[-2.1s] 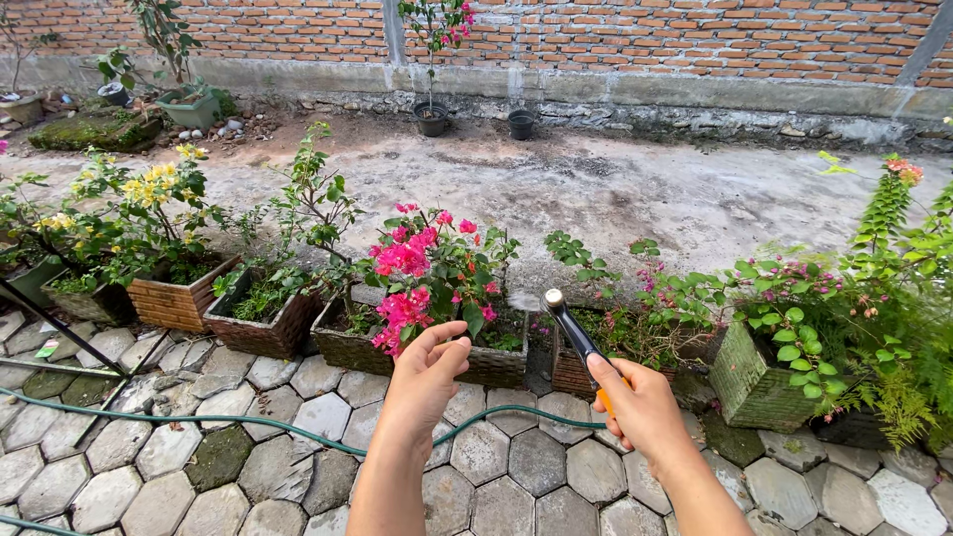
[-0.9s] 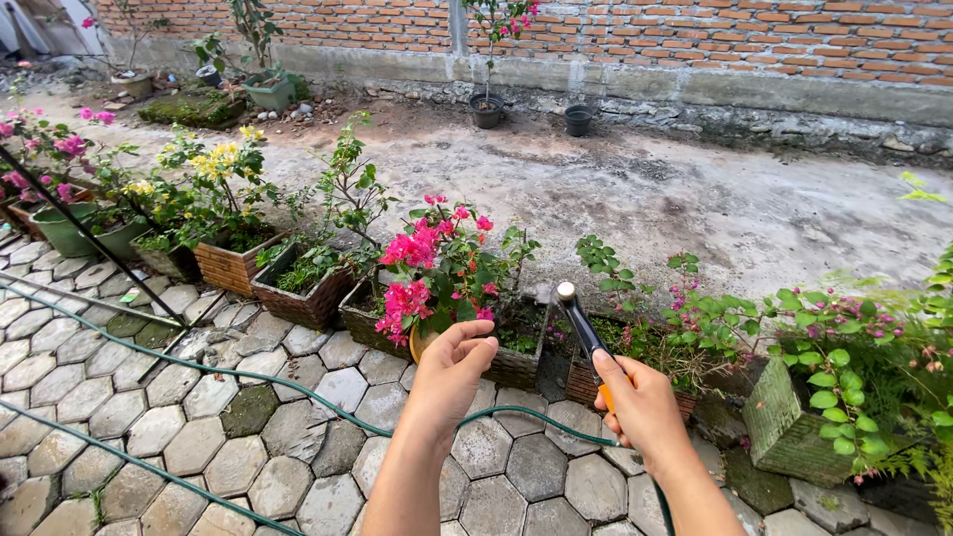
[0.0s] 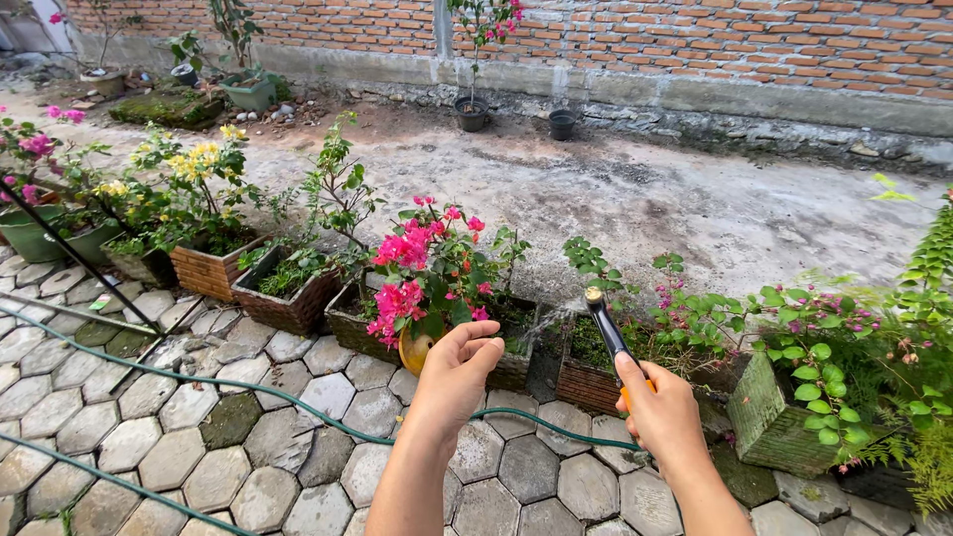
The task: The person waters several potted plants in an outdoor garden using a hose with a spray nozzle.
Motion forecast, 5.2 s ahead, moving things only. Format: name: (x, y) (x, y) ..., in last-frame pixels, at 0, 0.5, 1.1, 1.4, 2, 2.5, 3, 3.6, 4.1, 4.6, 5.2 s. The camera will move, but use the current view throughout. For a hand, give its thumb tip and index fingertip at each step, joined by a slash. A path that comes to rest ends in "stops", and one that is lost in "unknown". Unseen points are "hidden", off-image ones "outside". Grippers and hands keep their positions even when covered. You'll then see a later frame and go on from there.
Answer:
black and orange spray nozzle on green garden hose: (614, 339) (583, 336) (578, 349) (585, 362) (587, 372) (562, 355) (599, 357) (601, 357) (568, 362) (518, 342) (428, 320)
left hand: (500, 343)/(500, 329) (473, 333)/(478, 320) (470, 343)/(478, 329) (481, 349)/(488, 336) (483, 350)/(488, 337) (484, 347)/(488, 334) (487, 348)/(491, 337) (488, 350)/(493, 336) (473, 347)/(476, 333) (431, 333)/(437, 319) (302, 318)/(309, 304)
right hand: (621, 357)/(618, 385) (591, 354)/(585, 384) (584, 371)/(580, 396) (596, 380)/(594, 416) (597, 390)/(594, 423) (571, 375)/(569, 409) (608, 378)/(601, 408) (608, 378)/(601, 403) (581, 378)/(576, 410) (528, 364)/(526, 393) (435, 336)/(443, 363)

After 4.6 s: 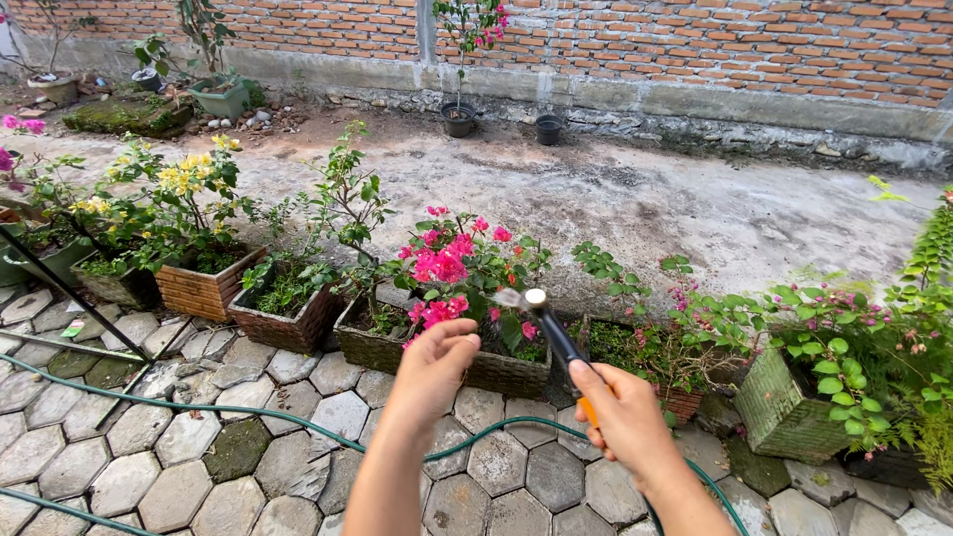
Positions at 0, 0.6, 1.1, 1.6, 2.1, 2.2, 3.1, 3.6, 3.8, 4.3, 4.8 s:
black and orange spray nozzle on green garden hose: (563, 344) (472, 327) (465, 313) (471, 295) (474, 297) (474, 300) (468, 301) (478, 305) (481, 303) (483, 295) (485, 289)
left hand: (476, 339)/(477, 325) (342, 331)/(344, 316) (387, 337)/(387, 322) (378, 337)/(380, 321) (382, 329)/(385, 315) (388, 331)/(390, 317) (383, 325)/(386, 311) (391, 327)/(393, 313) (391, 325)/(393, 310) (388, 321)/(390, 307) (361, 319)/(364, 306)
right hand: (577, 366)/(574, 395) (483, 342)/(488, 370) (477, 327)/(483, 358) (481, 309)/(487, 338) (483, 312)/(491, 334) (483, 313)/(494, 343) (480, 315)/(486, 341) (490, 318)/(500, 342) (493, 315)/(501, 338) (494, 310)/(497, 326) (498, 302)/(511, 333)

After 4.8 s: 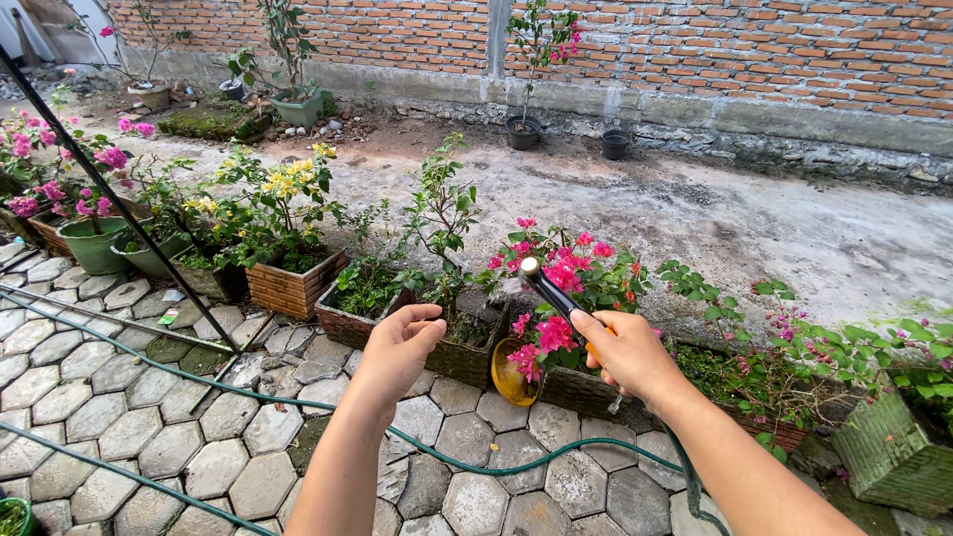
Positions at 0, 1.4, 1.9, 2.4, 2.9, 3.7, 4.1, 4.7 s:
black and orange spray nozzle on green garden hose: (563, 302) (459, 264) (444, 260) (452, 259) (448, 260) (456, 256) stops
left hand: (442, 325)/(441, 312) (375, 308)/(373, 295) (374, 310)/(372, 295) (376, 311)/(374, 298) (381, 312)/(378, 298) (382, 315)/(381, 300) stops
right hand: (578, 316)/(587, 348) (471, 275)/(481, 308) (455, 273)/(464, 302) (463, 270)/(470, 299) (461, 271)/(467, 299) (466, 268)/(473, 296) stops

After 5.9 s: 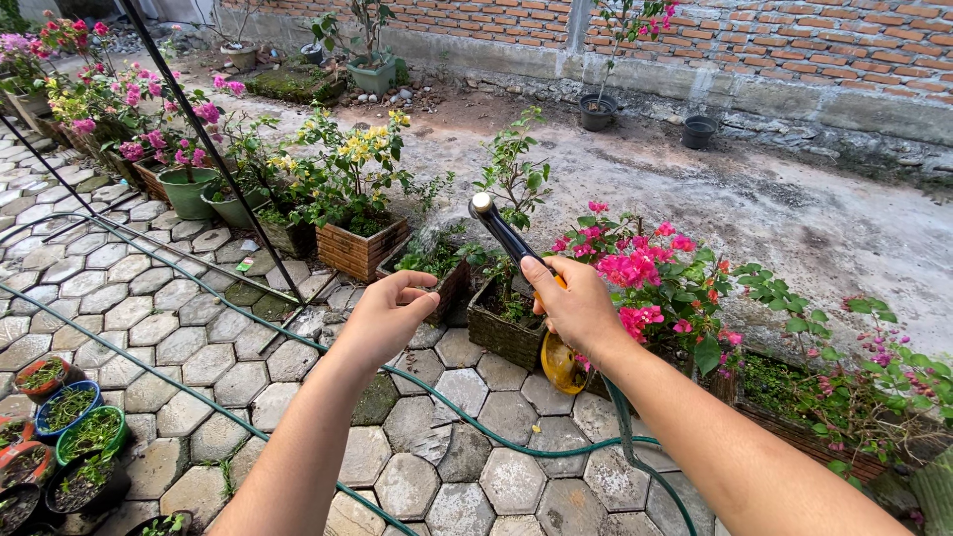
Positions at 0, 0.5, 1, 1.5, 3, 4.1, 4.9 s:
black and orange spray nozzle on green garden hose: (517, 247) (525, 246) (527, 243) (519, 242) (793, 336) outside hidden
left hand: (436, 297)/(435, 284) (440, 297)/(439, 284) (436, 294)/(437, 282) (436, 295)/(437, 280) (669, 328)/(673, 313) outside outside
right hand: (527, 262)/(527, 286) (536, 260)/(534, 280) (537, 257)/(539, 283) (530, 257)/(533, 284) (813, 356)/(801, 388) outside unknown

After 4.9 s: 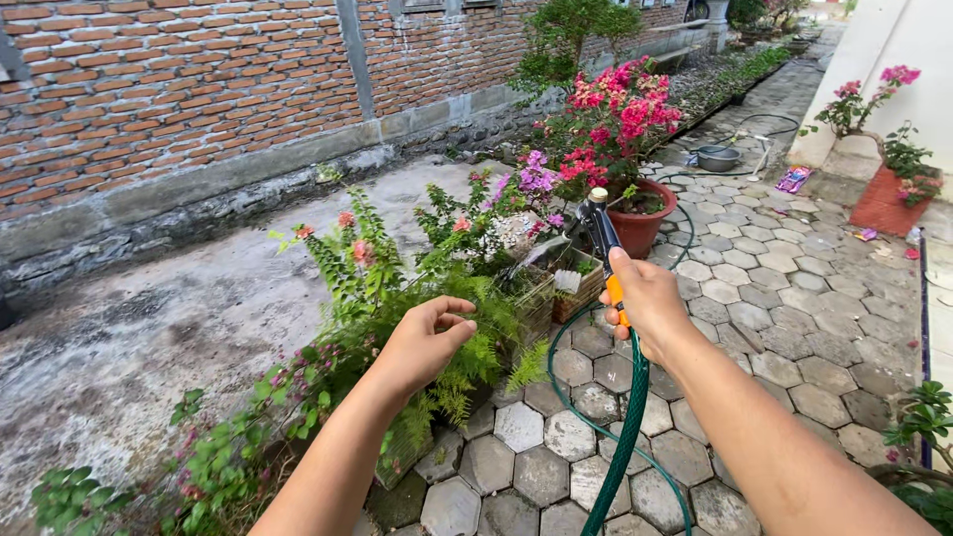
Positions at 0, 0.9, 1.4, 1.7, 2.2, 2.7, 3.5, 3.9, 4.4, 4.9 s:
black and orange spray nozzle on green garden hose: (606, 243) (753, 172) (689, 165) (676, 159) (705, 158) (687, 169) (652, 186) (654, 186) stops
left hand: (473, 328)/(473, 311) (617, 249)/(611, 240) (595, 204)/(591, 198) (599, 195)/(595, 190) (640, 179)/(632, 177) (643, 174)/(635, 174) (643, 195)/(631, 196) (658, 196)/(643, 195) stops
right hand: (615, 252)/(607, 278) (758, 177)/(749, 201) (699, 169)/(696, 186) (687, 165)/(688, 183) (719, 164)/(719, 178) (697, 174)/(701, 187) (655, 187)/(654, 202) (656, 188)/(655, 202) stops

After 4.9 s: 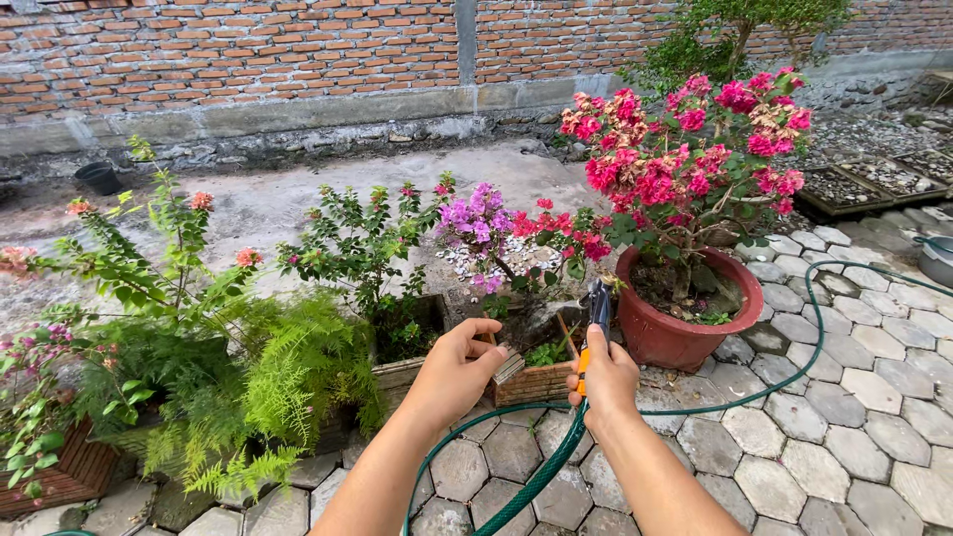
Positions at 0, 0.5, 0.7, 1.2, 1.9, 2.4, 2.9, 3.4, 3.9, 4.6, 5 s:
black and orange spray nozzle on green garden hose: (599, 319) (598, 321) (601, 321) (599, 322) (458, 316) (386, 318) (335, 328) (261, 329) (231, 329) (259, 309) (265, 316)
left hand: (504, 351)/(500, 330) (505, 355)/(499, 331) (507, 353)/(501, 329) (486, 346)/(484, 324) (380, 371)/(374, 347) (327, 386)/(318, 363) (264, 406)/(253, 379) (186, 439)/(167, 410) (144, 461)/(126, 432) (208, 433)/(191, 407) (229, 431)/(214, 406)
right hand: (595, 325)/(586, 351) (593, 329)/(583, 354) (596, 330)/(586, 354) (593, 330)/(584, 354) (457, 329)/(460, 347) (391, 334)/(395, 352) (342, 344)/(355, 366) (272, 349)/(286, 370) (240, 352)/(249, 366) (271, 333)/(282, 353) (276, 333)/(281, 357)

